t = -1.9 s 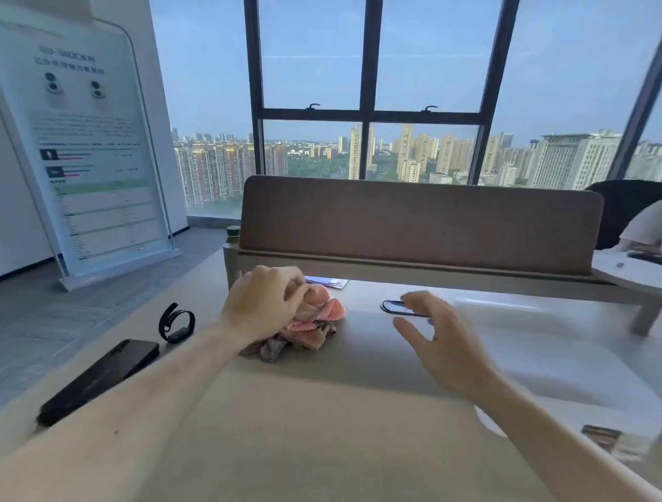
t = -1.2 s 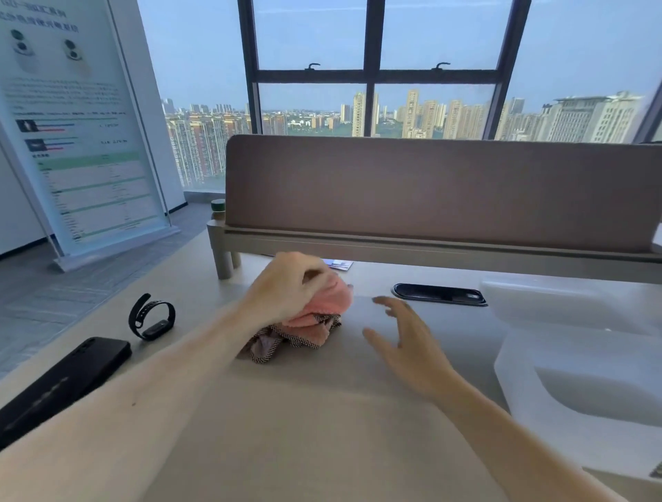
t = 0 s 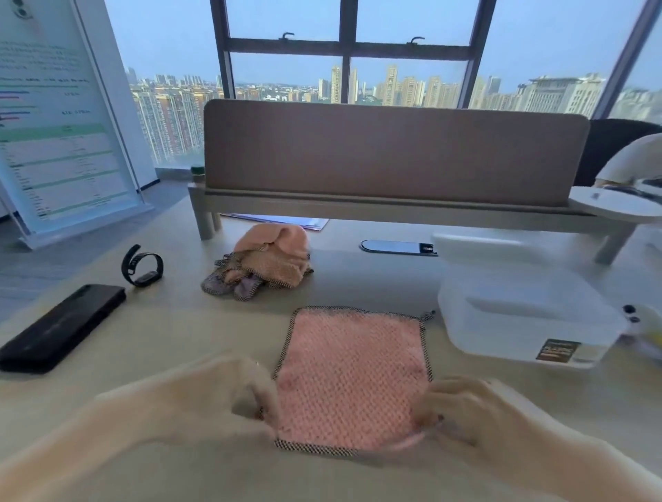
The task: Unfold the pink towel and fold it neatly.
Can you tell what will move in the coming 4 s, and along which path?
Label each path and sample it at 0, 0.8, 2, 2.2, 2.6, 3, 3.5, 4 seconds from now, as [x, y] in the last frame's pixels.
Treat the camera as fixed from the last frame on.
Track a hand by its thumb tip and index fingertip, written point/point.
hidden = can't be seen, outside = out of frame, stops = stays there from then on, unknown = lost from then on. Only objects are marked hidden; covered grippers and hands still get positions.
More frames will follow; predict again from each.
coral pink towel with checkered trim: [354, 378] [344, 377] [357, 379] [357, 369] [351, 331] [348, 345] stops
left hand: [280, 430]/[284, 420] [333, 331]/[320, 296] [281, 435]/[290, 429] [266, 415]/[293, 409] [290, 302]/[292, 309] [297, 326]/[293, 319] [292, 323]/[292, 322] [286, 325]/[281, 321]
right hand: [434, 435]/[422, 423] [355, 402]/[358, 330] [443, 441]/[437, 442] [449, 410]/[448, 416] [419, 290]/[407, 290] [404, 316]/[404, 309] [407, 329]/[415, 307] [404, 320]/[408, 307]

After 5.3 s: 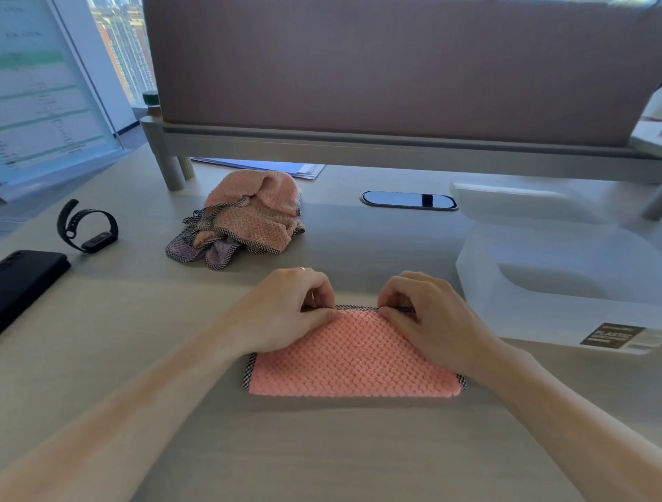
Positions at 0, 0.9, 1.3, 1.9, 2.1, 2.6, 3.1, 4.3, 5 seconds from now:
coral pink towel with checkered trim: [354, 352] [342, 349] [346, 350] [340, 348] [340, 348] [342, 351] [365, 344] [417, 354] [427, 353]
left hand: [338, 313]/[331, 310] [301, 319]/[278, 305] [292, 311]/[282, 298] [291, 307]/[279, 276] [337, 337]/[325, 284] [284, 321]/[274, 307] [340, 271]/[342, 271] [411, 298]/[414, 286] [426, 365]/[421, 288]
right hand: [382, 309]/[381, 310] [352, 335]/[351, 290] [317, 383]/[328, 303] [340, 358]/[351, 294] [340, 363]/[352, 309] [352, 362]/[364, 289] [355, 355]/[348, 303] [447, 362]/[467, 398] [423, 322]/[435, 320]

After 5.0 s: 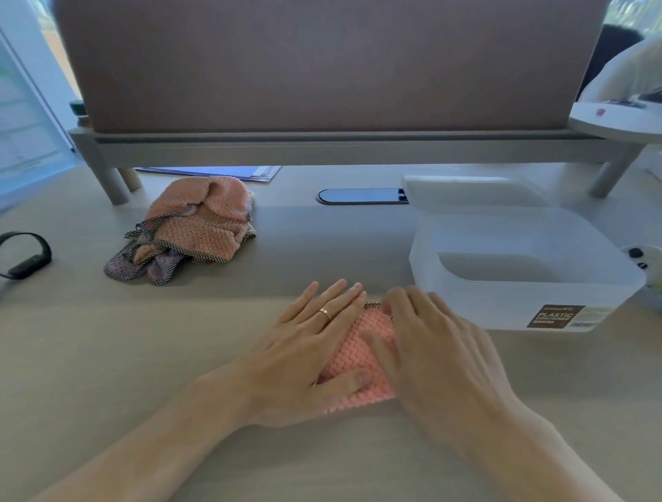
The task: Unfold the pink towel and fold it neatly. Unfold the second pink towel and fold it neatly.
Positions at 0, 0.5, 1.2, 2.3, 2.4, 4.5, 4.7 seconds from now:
coral pink towel with checkered trim: [360, 357] [324, 338] [317, 280] [337, 290] stops
light pink towel with checkered trim: [202, 197] [202, 197] [218, 196] [203, 323] [209, 315] outside outside
left hand: [370, 367]/[365, 287] [343, 383]/[328, 277] [234, 210]/[235, 208] [156, 221]/[206, 234] [155, 185]/[216, 223] [258, 444]/[265, 346] [255, 403]/[235, 329]
right hand: [360, 323]/[376, 319] [325, 332]/[331, 268] [296, 292]/[300, 247] [229, 325]/[212, 317] [242, 310]/[236, 309] [244, 452]/[261, 349] [282, 431]/[317, 338]

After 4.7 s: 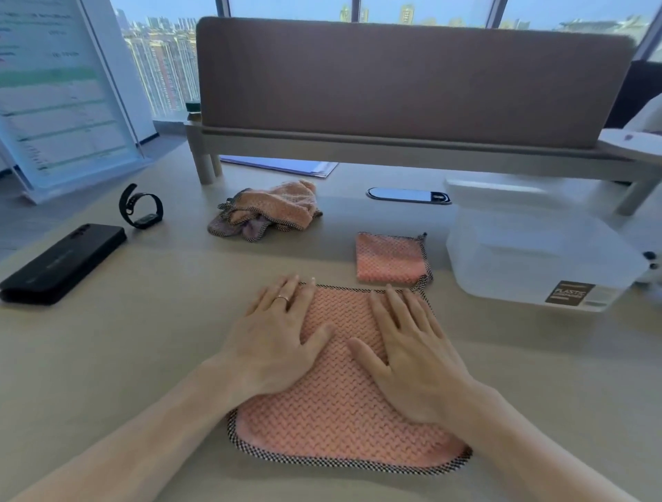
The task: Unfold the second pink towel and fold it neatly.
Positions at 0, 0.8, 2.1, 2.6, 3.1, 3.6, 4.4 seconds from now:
light pink towel with checkered trim: [346, 380] [352, 350] [349, 320] [360, 316] [341, 315] [347, 312] [394, 323]
left hand: [330, 320]/[312, 274] [251, 371]/[262, 368] [293, 282]/[292, 280] [361, 320]/[351, 269] [299, 287]/[295, 273] [319, 259]/[317, 256] [407, 288]/[401, 289]
right hand: [352, 337]/[376, 284] [440, 402]/[433, 409] [415, 296]/[424, 290] [379, 322]/[393, 272] [309, 311]/[342, 253] [310, 328]/[337, 273] [427, 332]/[437, 320]

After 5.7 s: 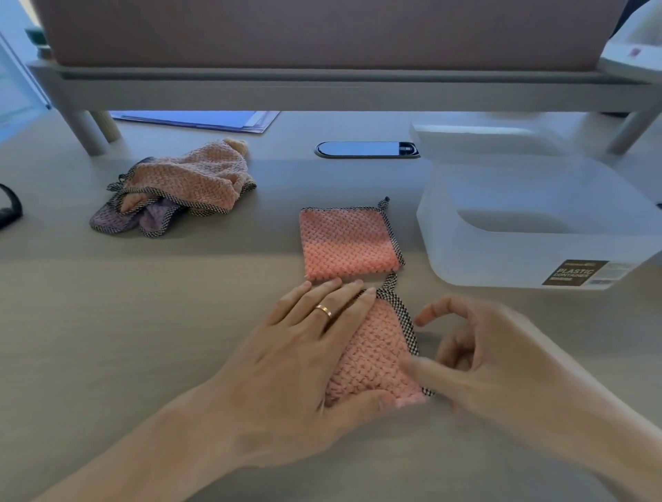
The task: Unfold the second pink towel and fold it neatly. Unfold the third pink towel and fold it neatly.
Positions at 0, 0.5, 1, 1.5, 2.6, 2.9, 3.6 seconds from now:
light pink towel with checkered trim: [367, 352] [355, 350] [358, 347] [358, 366] [347, 230] [343, 231] [334, 232]
left hand: [397, 395]/[378, 280] [295, 328]/[306, 265] [329, 314]/[317, 297] [315, 325]/[322, 298] [314, 201]/[300, 180] [345, 236]/[344, 193] [194, 174]/[190, 188]
right hand: [397, 361]/[414, 327] [394, 319]/[378, 259] [366, 311]/[355, 271] [366, 341]/[369, 314] [378, 207]/[365, 174] [340, 234]/[342, 203] [273, 198]/[274, 167]

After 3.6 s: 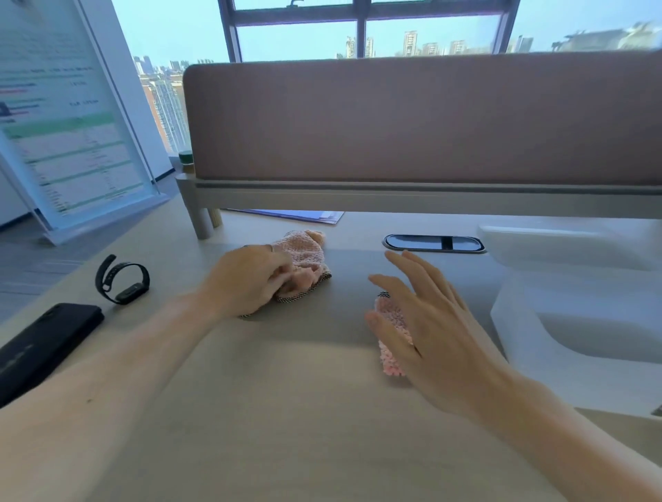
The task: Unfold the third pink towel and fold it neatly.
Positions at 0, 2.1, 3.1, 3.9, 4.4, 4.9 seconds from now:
peach pink towel with checkered trim: [292, 267] outside outside outside outside [363, 436]
left hand: [289, 269]/[284, 279] outside [296, 400]/[291, 355] unknown
right hand: [374, 311]/[366, 275] [511, 413]/[475, 374] [440, 494]/[432, 376] outside outside [439, 404]/[450, 396]

